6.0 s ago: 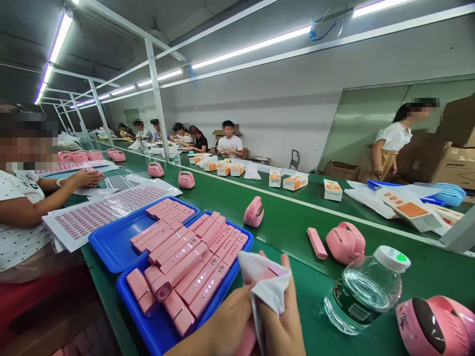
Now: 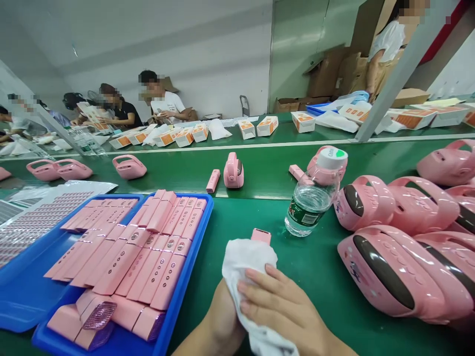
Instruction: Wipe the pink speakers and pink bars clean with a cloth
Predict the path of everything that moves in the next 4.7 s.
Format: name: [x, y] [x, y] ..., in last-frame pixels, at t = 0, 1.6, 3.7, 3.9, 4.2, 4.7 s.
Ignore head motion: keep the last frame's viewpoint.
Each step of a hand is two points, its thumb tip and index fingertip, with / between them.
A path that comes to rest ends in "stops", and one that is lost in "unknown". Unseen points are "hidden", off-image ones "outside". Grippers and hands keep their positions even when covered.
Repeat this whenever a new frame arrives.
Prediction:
white cloth: [251, 282] [249, 269] hidden hidden hidden [289, 255]
pink bar: hidden [257, 254] [222, 218] [216, 226] stops
pink bar: [162, 211] [162, 211] [162, 211] [162, 211] [161, 209] [243, 240]
right hand: [263, 316]/[246, 294] [249, 311]/[237, 291] unknown

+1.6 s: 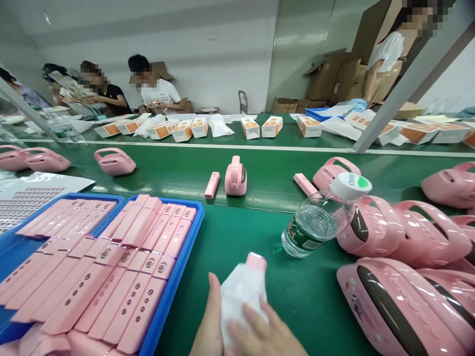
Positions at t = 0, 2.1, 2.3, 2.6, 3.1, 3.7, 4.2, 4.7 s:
white cloth: [241, 302] hidden hidden hidden [287, 284] [263, 291] [306, 281] [262, 293]
pink bar: [251, 282] [213, 231] [206, 240] stops
pink bar: [145, 220] [145, 220] [145, 220] [142, 220] [238, 284] [249, 314] [265, 314] [260, 309]
left hand: [222, 272]/[260, 289] [209, 254]/[221, 236] [191, 240]/[195, 228] [148, 231]/[141, 223] [245, 296]/[239, 262] [216, 282]/[260, 268] [260, 292]/[271, 309] unknown

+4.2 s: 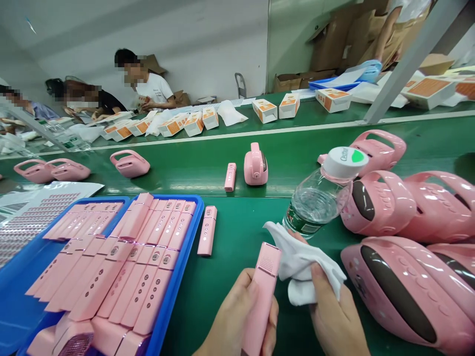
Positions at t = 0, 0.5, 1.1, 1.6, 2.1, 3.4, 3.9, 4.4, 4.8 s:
white cloth: [304, 265] [258, 279] [273, 276] [295, 266] [269, 270] [274, 278] [274, 277] [275, 276] [275, 282]
pink bar: [260, 299] [257, 294] [253, 289] [246, 275] [246, 282] [228, 230] stops
pink bar: [100, 280] [100, 280] [100, 280] [100, 280] [100, 280] [100, 280] [101, 280] [151, 277] [216, 308]
right hand: [300, 270]/[290, 246] [262, 318]/[247, 288] [266, 302]/[258, 269] [300, 268]/[292, 247] [269, 298]/[257, 261] [275, 270]/[262, 259] unknown

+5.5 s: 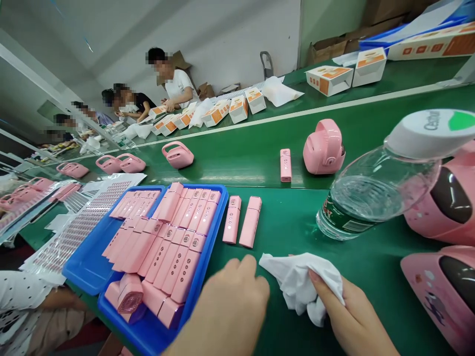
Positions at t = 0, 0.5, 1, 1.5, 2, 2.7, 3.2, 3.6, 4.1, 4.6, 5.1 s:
white cloth: [303, 282] [304, 279] [301, 281] [306, 279] [313, 276] [308, 276] [305, 278] [305, 279] [299, 304] outside outside
pink bar: [234, 295] [228, 294] [234, 316] [244, 331] [249, 300] [219, 308] [224, 314] [228, 318] [218, 289] [239, 292] [236, 299]
left hand: [257, 293]/[256, 308] [234, 284]/[228, 299] [226, 330]/[243, 302] [265, 319]/[269, 341] [258, 292]/[265, 320] [191, 248]/[184, 274] unknown
right hand: [304, 274]/[290, 271] [309, 265]/[310, 286] [306, 267]/[309, 286] [309, 266]/[305, 283] [311, 268]/[305, 274] [317, 260]/[311, 275] [311, 264]/[304, 276] [311, 263]/[309, 279] [302, 273]/[282, 270] [290, 315]/[268, 306] [280, 313]/[284, 326]

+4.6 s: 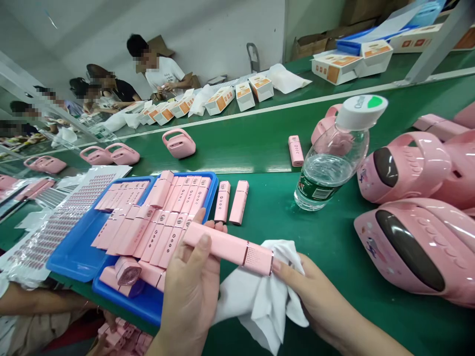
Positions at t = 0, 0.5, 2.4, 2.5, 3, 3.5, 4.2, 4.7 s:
white cloth: [263, 295] [266, 294] [255, 265] [266, 263] [304, 256] [305, 252] [306, 247] [288, 245]
pink bar: [229, 248] [227, 252] [235, 295] [236, 284] [262, 260] [262, 262] [239, 272] [231, 272]
left hand: [204, 231]/[198, 215] [221, 250]/[208, 229] [241, 279]/[255, 281] [235, 273]/[256, 284] [253, 245]/[272, 257] [269, 281]/[261, 255] [268, 273]/[261, 280] [246, 260]/[244, 268]
right hand: [268, 256]/[253, 257] [262, 259]/[265, 272] [264, 318]/[245, 296] [271, 298]/[258, 270] [299, 264]/[284, 235] unknown

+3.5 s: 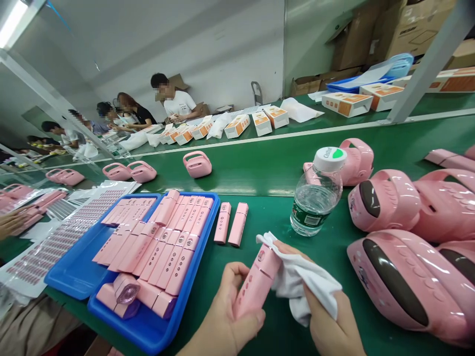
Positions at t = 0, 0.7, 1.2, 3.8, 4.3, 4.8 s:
white cloth: [298, 277] [299, 272] [284, 269] hidden hidden [284, 258]
pink bar: [257, 284] [236, 290] [226, 288] [227, 169] [237, 177] [237, 177]
pink speaker with handle: [197, 165] [197, 165] [197, 165] [197, 165] [197, 149] [209, 275]
left hand: [263, 304]/[257, 278] [262, 297]/[256, 303] [243, 281]/[240, 290] [240, 175]/[234, 173] [210, 158]/[206, 155] [212, 247]/[212, 258]

